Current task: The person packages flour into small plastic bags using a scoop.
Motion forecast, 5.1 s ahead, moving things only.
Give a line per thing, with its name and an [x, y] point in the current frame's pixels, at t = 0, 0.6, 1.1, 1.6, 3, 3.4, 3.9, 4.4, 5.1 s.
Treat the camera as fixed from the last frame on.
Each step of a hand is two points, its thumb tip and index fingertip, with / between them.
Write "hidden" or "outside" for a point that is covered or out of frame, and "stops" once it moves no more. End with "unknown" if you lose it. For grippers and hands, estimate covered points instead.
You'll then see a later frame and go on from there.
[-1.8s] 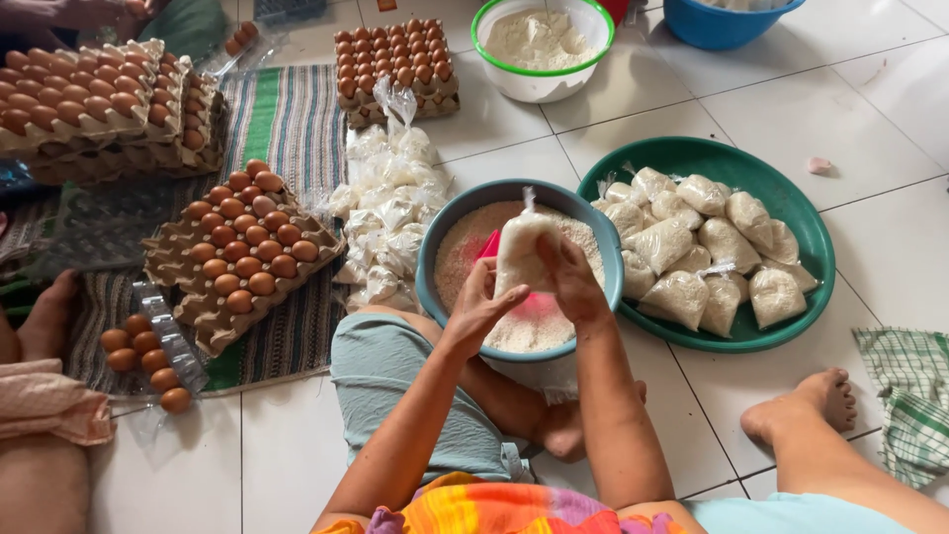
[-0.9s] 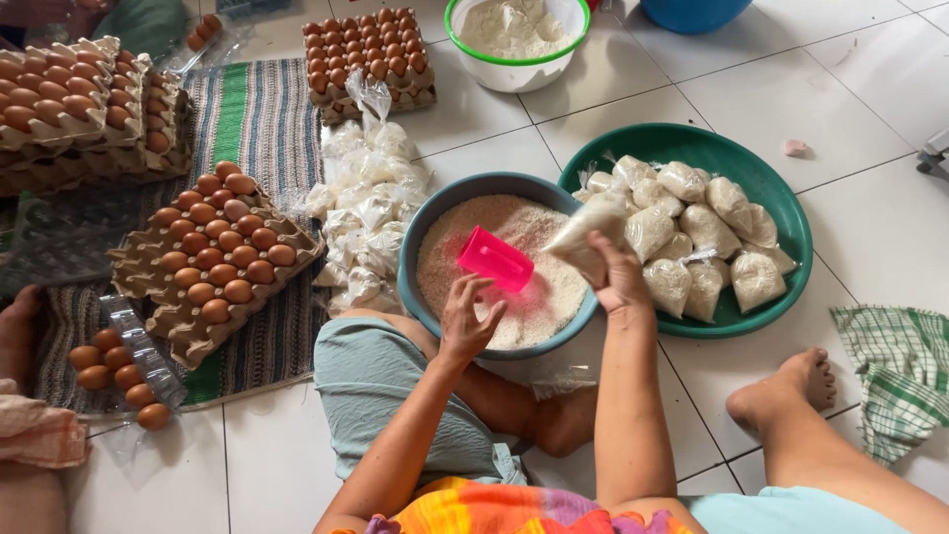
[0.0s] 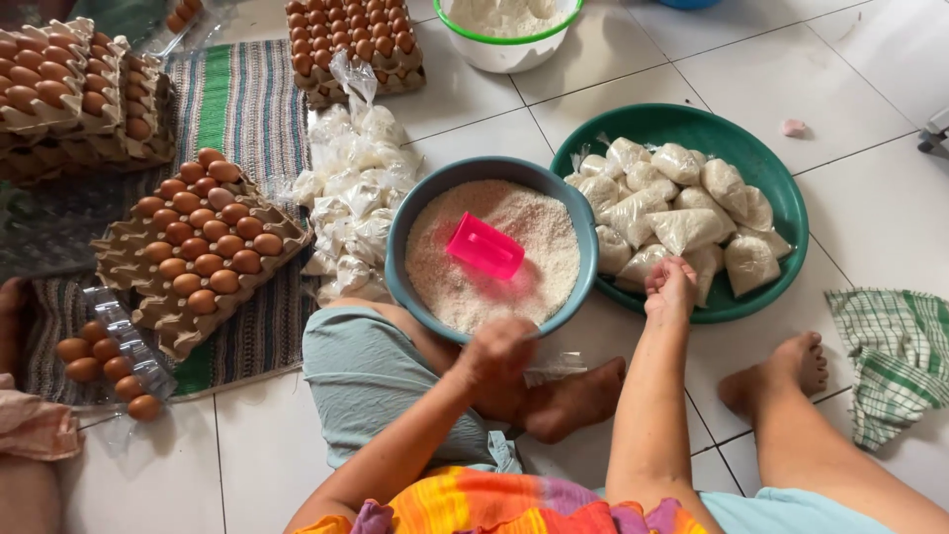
open clear plastic bag: hidden hidden [509, 282] [504, 253] [455, 247] [492, 254] [485, 241] [491, 243] [489, 233]
left hand: [529, 349]/[534, 332] [553, 378]/[550, 381] [485, 265]/[493, 268] [460, 252]/[473, 239] [481, 261]/[490, 255] [463, 249]/[465, 258] [463, 241]/[471, 253] [472, 256]/[456, 244] [471, 243]/[458, 239]
right hand: [664, 259]/[675, 255] [537, 252]/[534, 242] [556, 222]/[516, 223] [530, 226]/[529, 224] [463, 258]/[482, 257] [503, 241]/[512, 224] [491, 260]/[494, 227] [503, 250]/[496, 214] [496, 251]/[498, 219]

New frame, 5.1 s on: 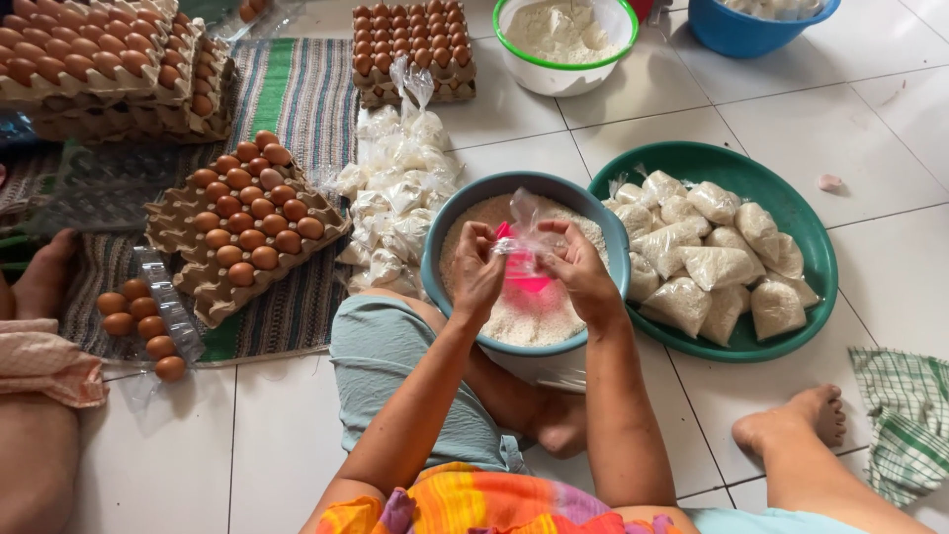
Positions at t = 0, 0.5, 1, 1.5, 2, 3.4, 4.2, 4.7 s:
pink plastic scoop: [520, 260] [520, 260] [520, 260] [520, 260] [520, 260] [520, 260] [509, 251] [532, 238]
open clear plastic bag: [526, 237] [542, 251] [534, 251] [520, 264] [527, 258] [517, 268] [465, 238] [463, 246]
left hand: [506, 245]/[495, 240] [517, 276]/[542, 249] [505, 257]/[526, 241] [500, 252]/[515, 239] [512, 265]/[525, 257] [493, 244]/[516, 233] [462, 245]/[462, 220] [458, 250]/[453, 224]
right hand: [533, 254]/[538, 224] [557, 248]/[559, 230] [522, 255]/[545, 223] [532, 263]/[538, 244] [543, 254]/[545, 243] [550, 259]/[531, 252] [512, 258]/[522, 259] [527, 256]/[546, 254]

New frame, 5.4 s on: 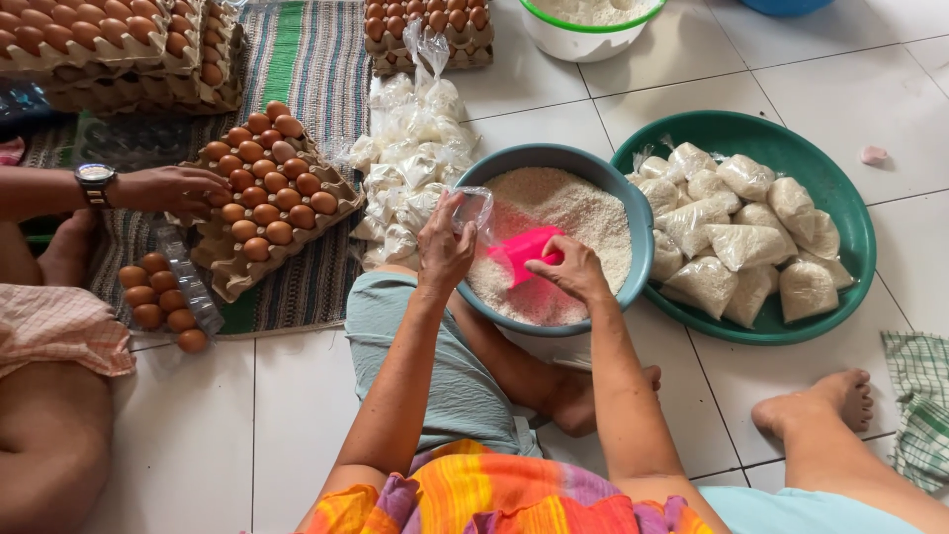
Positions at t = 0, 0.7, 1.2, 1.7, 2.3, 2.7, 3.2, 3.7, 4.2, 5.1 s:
pink plastic scoop: [531, 254] [587, 222] [592, 202] [574, 205] [573, 205] [570, 205] [561, 204] [563, 199] [593, 244] [570, 266]
open clear plastic bag: [472, 212] [517, 239] [520, 242] [523, 239] [524, 240] [522, 242] [518, 245] [520, 245] [517, 236] [517, 236]
left hand: [470, 223]/[461, 194] [520, 259]/[514, 228] [521, 260]/[518, 230] [523, 256]/[518, 225] [523, 256]/[520, 224] [523, 257]/[521, 226] [523, 258]/[521, 229] [522, 258]/[521, 228] [513, 249]/[510, 219] [512, 248]/[510, 218]
right hand: [525, 268]/[544, 261] [590, 226]/[607, 230] [588, 216]/[614, 220] [556, 228]/[583, 223] [551, 234]/[579, 225] [547, 238]/[573, 229] [539, 245]/[562, 233] [541, 243]/[564, 230] [578, 278]/[592, 267] [574, 276]/[588, 269]

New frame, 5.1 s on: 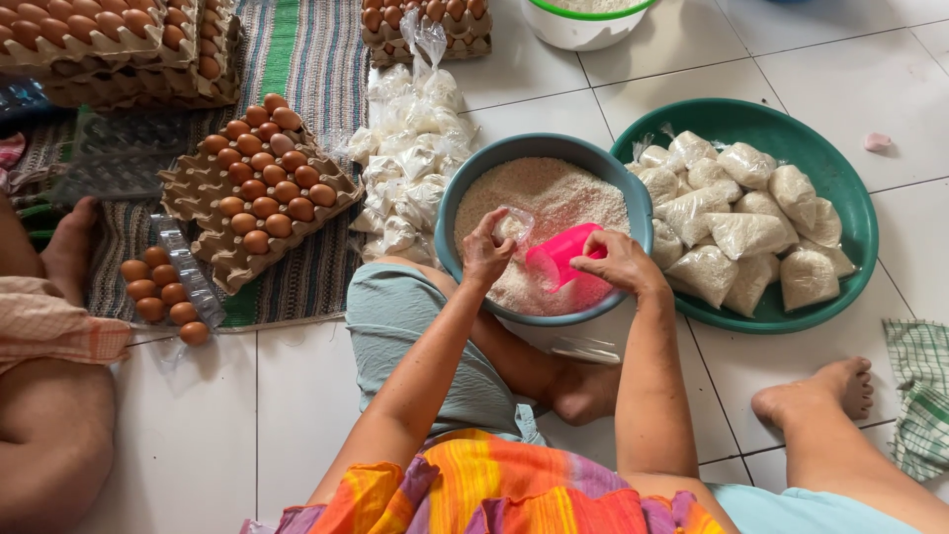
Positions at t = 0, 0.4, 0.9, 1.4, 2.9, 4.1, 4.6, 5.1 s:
pink plastic scoop: [565, 255] [583, 225] [590, 198] [579, 183] [549, 181] [593, 225] [544, 266] [561, 253]
left hand: [508, 239]/[506, 209] [509, 240]/[507, 210] [509, 241]/[508, 210] [509, 241]/[509, 210] [509, 240]/[508, 211] [519, 248]/[520, 238] [507, 217]/[497, 203] [503, 228]/[501, 202]
right hand: [569, 266]/[583, 258] [589, 234]/[606, 232] [600, 207]/[615, 212] [563, 213]/[586, 212] [529, 227]/[548, 222] [577, 249]/[592, 243] [534, 291]/[548, 277] [567, 266]/[580, 259]

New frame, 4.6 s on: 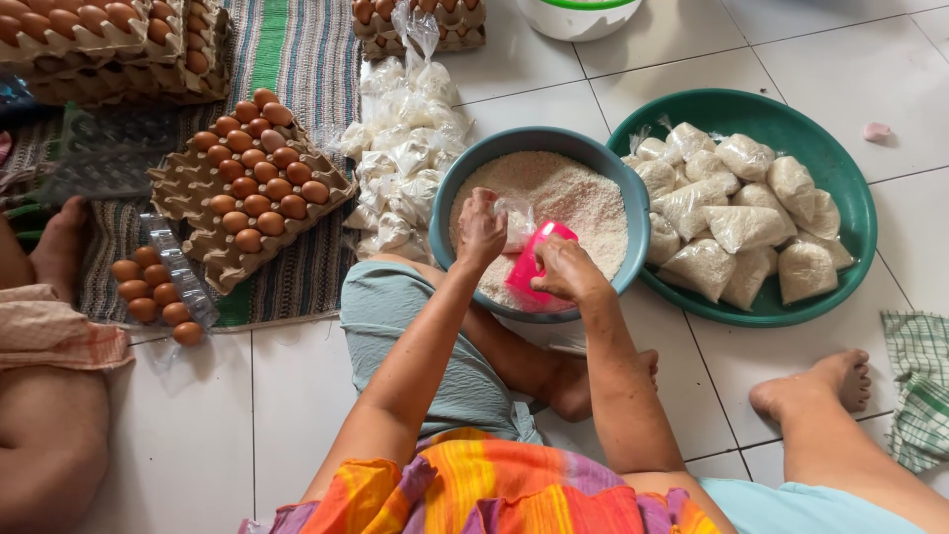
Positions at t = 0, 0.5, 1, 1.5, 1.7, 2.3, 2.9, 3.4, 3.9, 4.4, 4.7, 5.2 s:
pink plastic scoop: [540, 261] [557, 249] [584, 213] [585, 177] [575, 176] [562, 171] [561, 171] [560, 164] [563, 166] [564, 164] [566, 162] [578, 159]
left hand: [502, 212]/[492, 198] [498, 223]/[496, 197] [512, 224]/[515, 212] [501, 231]/[505, 205] [502, 231]/[506, 204] [503, 231]/[506, 202] [505, 231]/[507, 203] [505, 231]/[508, 203] [498, 213]/[485, 206] [494, 193]/[473, 190] [484, 185]/[479, 210] [479, 191]/[470, 206]
right hand: [530, 287]/[544, 273] [563, 261]/[576, 254] [585, 222]/[603, 220] [577, 199]/[598, 203] [561, 202]/[582, 204] [542, 212]/[565, 209] [541, 213]/[563, 211] [538, 213]/[561, 210] [544, 211]/[567, 209] [543, 209]/[567, 209] [548, 209]/[572, 208] [559, 204]/[584, 203]

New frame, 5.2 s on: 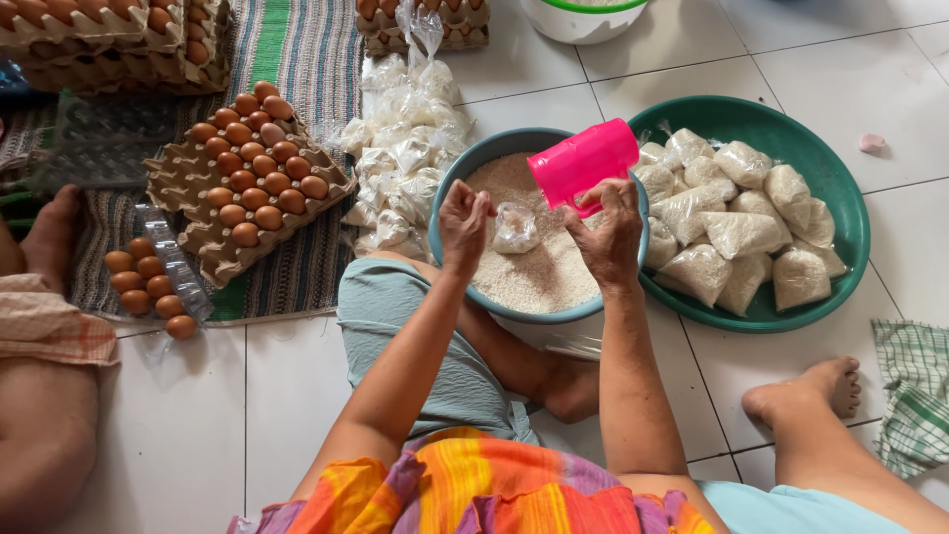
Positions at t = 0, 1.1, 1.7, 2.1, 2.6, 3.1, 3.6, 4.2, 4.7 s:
pink plastic scoop: [583, 163] [590, 199] [558, 261] [565, 249] [574, 243] [607, 215] [620, 202] [620, 201] [611, 184]
left hand: [482, 193]/[473, 207] [509, 275]/[512, 266] [530, 217]/[535, 214] [514, 212]/[499, 194] [506, 208]/[501, 189] [527, 215]/[534, 229] [527, 208]/[518, 196] [518, 208]/[498, 198] [521, 217]/[519, 224]
right hand: [562, 207]/[587, 207] [569, 232]/[585, 225] [554, 282]/[572, 273] [561, 289]/[571, 270] [578, 267]/[587, 253] [610, 235]/[625, 225] [618, 221]/[635, 216] [614, 218]/[633, 214] [600, 209]/[621, 206]

